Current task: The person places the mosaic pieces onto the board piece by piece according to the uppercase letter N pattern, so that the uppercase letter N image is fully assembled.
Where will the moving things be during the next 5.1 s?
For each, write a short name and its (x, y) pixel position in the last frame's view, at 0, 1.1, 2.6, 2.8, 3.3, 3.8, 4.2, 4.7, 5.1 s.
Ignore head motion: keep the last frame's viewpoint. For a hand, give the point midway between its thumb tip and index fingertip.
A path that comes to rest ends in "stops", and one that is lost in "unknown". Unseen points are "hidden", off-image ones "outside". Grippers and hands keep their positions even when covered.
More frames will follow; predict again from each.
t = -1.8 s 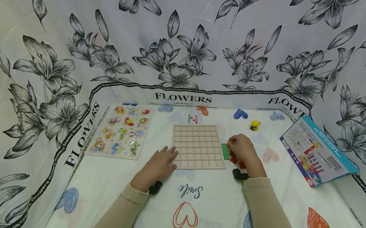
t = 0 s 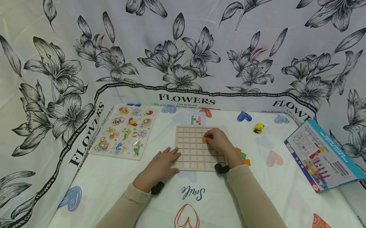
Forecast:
orange square tile: hidden (238, 150) (208, 144) stops
right hand: (201, 139) (235, 147) (206, 141) (203, 141) (203, 144) (202, 145) (217, 138) (243, 157) (244, 163)

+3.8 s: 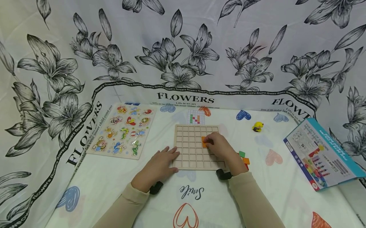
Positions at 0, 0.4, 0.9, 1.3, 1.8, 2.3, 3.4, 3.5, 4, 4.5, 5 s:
orange square tile: (246, 161) (246, 161) (246, 161) (246, 161) (246, 161) (230, 150) (206, 150) stops
right hand: (201, 144) (216, 137) (243, 155) (243, 162) (244, 163) (227, 150) (203, 150) (203, 151) (216, 145) (238, 153) (238, 154)

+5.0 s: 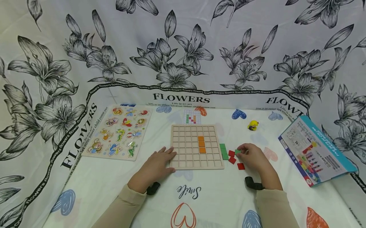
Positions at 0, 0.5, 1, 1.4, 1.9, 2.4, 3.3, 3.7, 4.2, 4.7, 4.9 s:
red square tile: (241, 167) (240, 165) (242, 161) (209, 153) (203, 156) stops
red square tile: (231, 153) (231, 153) (231, 153) (231, 153) (231, 153) (231, 153) (232, 153) (231, 152) (199, 147) (196, 150) (195, 150)
right hand: (234, 153) (235, 166) (236, 162) (208, 153) (200, 155) (199, 157) (228, 154) (227, 152) (197, 146) (192, 148) (191, 149)

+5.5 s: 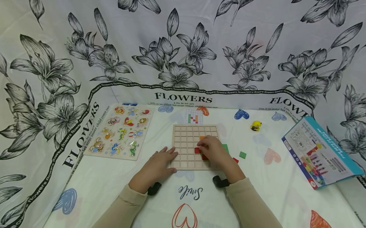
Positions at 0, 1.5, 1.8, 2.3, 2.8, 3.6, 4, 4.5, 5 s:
red square tile: (236, 161) (220, 147) (198, 140) (190, 144) stops
green square tile: (242, 155) (242, 155) (242, 155) (242, 155) (242, 155) (242, 155) (243, 154) (242, 153) (206, 138)
right hand: (195, 148) (217, 147) (195, 140) (186, 143) (186, 145) (235, 149) (239, 156) (239, 154) (203, 137)

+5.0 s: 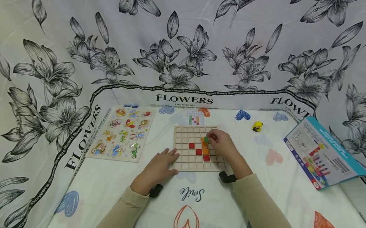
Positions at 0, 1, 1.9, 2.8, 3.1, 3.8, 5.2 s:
green square tile: (206, 139) (185, 140) stops
green square tile: (226, 148) (226, 148) hidden (226, 148) (215, 140) (184, 144) (185, 146)
right hand: (204, 138) (181, 139) (213, 138) (224, 146) (213, 140) (181, 142) (217, 141)

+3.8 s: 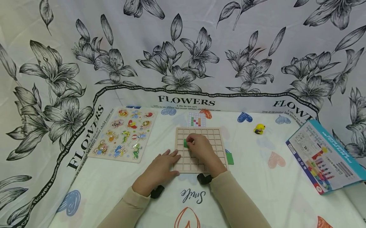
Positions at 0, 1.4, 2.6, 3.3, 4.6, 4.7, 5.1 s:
green square tile: (229, 155) (229, 155) (208, 152) (187, 152) stops
right hand: (183, 144) (218, 143) (205, 150) (183, 151) (224, 152) (226, 158) (227, 163)

